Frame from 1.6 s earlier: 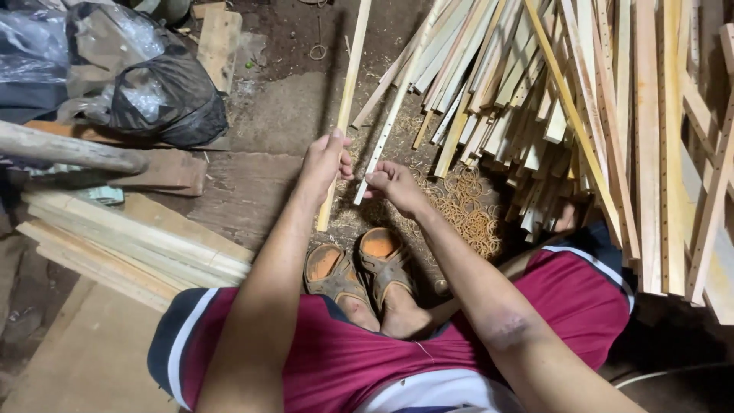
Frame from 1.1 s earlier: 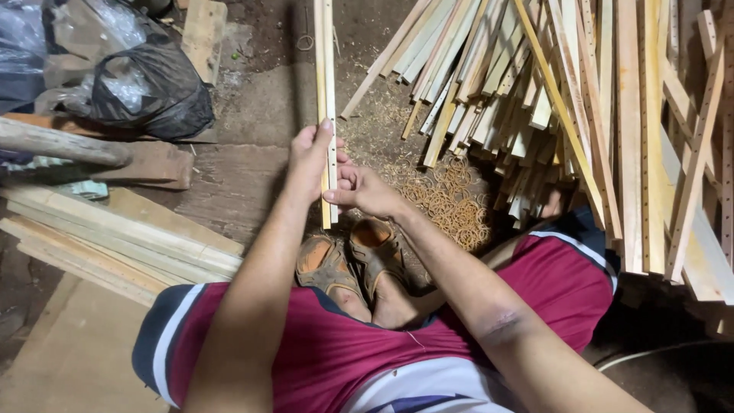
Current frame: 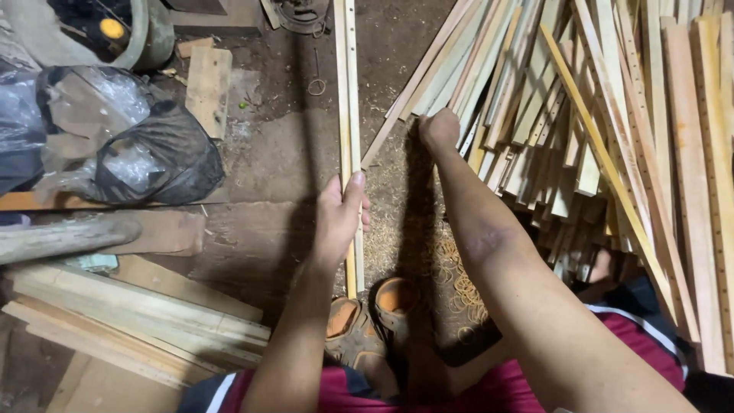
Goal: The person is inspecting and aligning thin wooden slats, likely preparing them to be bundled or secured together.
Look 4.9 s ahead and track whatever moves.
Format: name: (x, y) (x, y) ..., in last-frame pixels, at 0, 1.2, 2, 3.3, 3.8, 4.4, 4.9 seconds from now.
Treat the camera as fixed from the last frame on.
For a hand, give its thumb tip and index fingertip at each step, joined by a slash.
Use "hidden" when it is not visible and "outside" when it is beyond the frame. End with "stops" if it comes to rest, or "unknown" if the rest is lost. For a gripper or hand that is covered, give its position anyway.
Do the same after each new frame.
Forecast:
bundle of thin wooden slats: (349, 138) (351, 169) (337, 147) (343, 142) (352, 162) (301, 228) (327, 197)
pale drilled wooden slat: hidden hidden hidden (472, 43) (418, 150) hidden hidden
left hand: (357, 174)/(363, 190) (380, 182)/(362, 184) (366, 183)/(351, 190) (369, 183)/(355, 193) (382, 199)/(363, 190) (324, 211)/(318, 181) (357, 198)/(354, 186)
right hand: (418, 117)/(431, 126) (376, 238)/(373, 245) (429, 117)/(438, 120) (430, 97)/(438, 104) (407, 278)/(416, 234) (389, 356)/(370, 303) (435, 133)/(441, 129)

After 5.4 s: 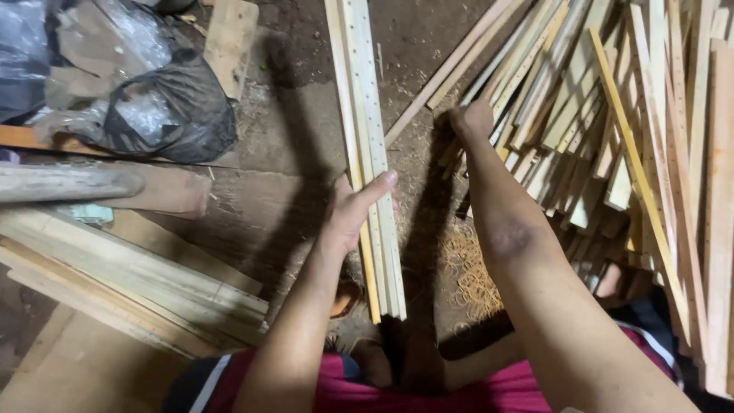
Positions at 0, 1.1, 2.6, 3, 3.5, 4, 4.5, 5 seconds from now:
bundle of thin wooden slats: (367, 155) (387, 180) (379, 148) (370, 147) (376, 156) (385, 184) (340, 235) (345, 250)
left hand: (390, 166)/(378, 167) (438, 197)/(389, 169) (402, 176)/(394, 163) (388, 177)/(380, 161) (384, 172)/(377, 164) (424, 210)/(418, 202) (342, 190)/(345, 187) (320, 207)/(332, 160)
right hand: (454, 110)/(465, 114) (409, 318)/(415, 304) (439, 148)/(448, 153) (448, 143)/(454, 149) (419, 317)/(417, 278) (420, 329)/(427, 274) (455, 318)/(451, 261) (435, 338)/(423, 295)

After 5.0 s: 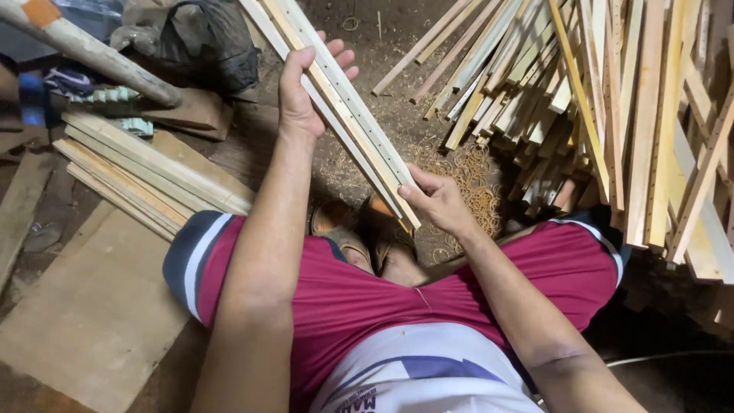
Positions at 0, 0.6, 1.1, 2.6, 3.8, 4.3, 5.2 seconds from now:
bundle of thin wooden slats: (333, 103) (333, 114) (325, 107) (328, 93) (413, 108) (408, 128) (300, 73)
orange rubber band: hidden hidden hidden hidden (453, 101) (494, 74) hidden
left hand: (314, 50)/(327, 34) (316, 58)/(321, 61) (295, 46)/(302, 54) (355, 63)/(350, 80) (432, 145)/(431, 75) (420, 174)/(432, 138) (284, 13)/(297, 23)
right hand: (403, 192)/(397, 164) (384, 220)/(386, 158) (476, 152)/(428, 149) (421, 167)/(432, 159) (453, 106)/(458, 105) (483, 87)/(484, 86) (391, 206)/(385, 171)

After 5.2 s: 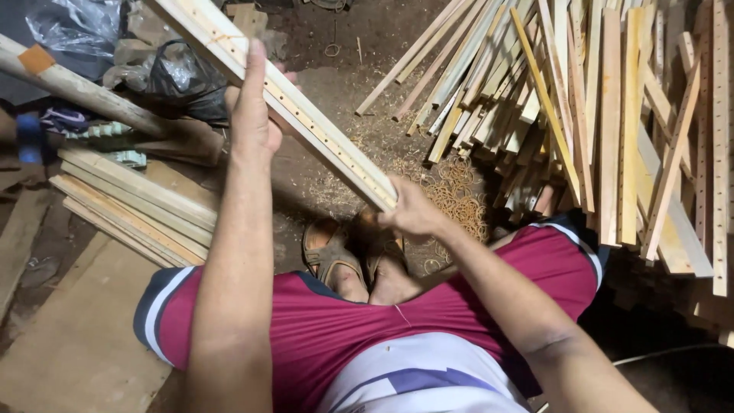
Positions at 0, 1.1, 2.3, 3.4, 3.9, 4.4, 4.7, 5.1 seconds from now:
bundle of thin wooden slats: (281, 103) (331, 131) (356, 121) (318, 128) (221, 184) (157, 205) stops
left hand: (261, 51)/(275, 58) (366, 137)/(347, 123) (398, 137)/(385, 126) (254, 10)/(271, 33) (265, 192)/(261, 194) (207, 224)/(193, 232) (212, 233)/(201, 235) (248, 156)/(275, 153)
right hand: (376, 222)/(369, 188) (438, 201)/(439, 201) (406, 84)/(400, 90) (350, 220)/(350, 178) (287, 257)/(288, 220) (214, 265)/(215, 231) (230, 268)/(227, 256) (266, 187)/(258, 161)

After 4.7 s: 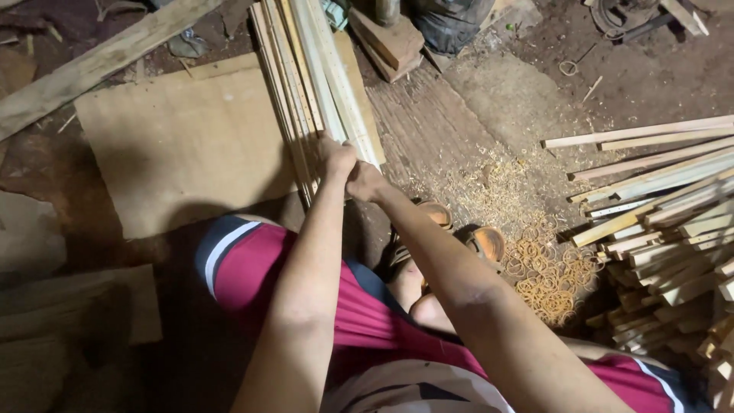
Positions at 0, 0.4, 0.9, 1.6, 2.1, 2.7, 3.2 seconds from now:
pinkish wooden slat: (637, 133) (637, 133) (637, 133) (665, 144) (668, 172) (593, 117) (595, 133)
brownish wooden slat: (651, 158) (651, 158) (651, 158) (651, 158) (651, 158) (653, 163) (623, 148)
left hand: (347, 142)/(334, 135) (464, 119)/(469, 129) (584, 134)/(576, 137) (566, 132)/(560, 136) (571, 186)/(559, 177) (549, 167)/(539, 151) (553, 167)/(543, 166)
right hand: (337, 183)/(338, 170) (453, 158)/(467, 130) (549, 177)/(549, 179) (573, 157)/(575, 161) (583, 195)/(588, 193) (562, 170)/(566, 187) (529, 210)/(538, 205)

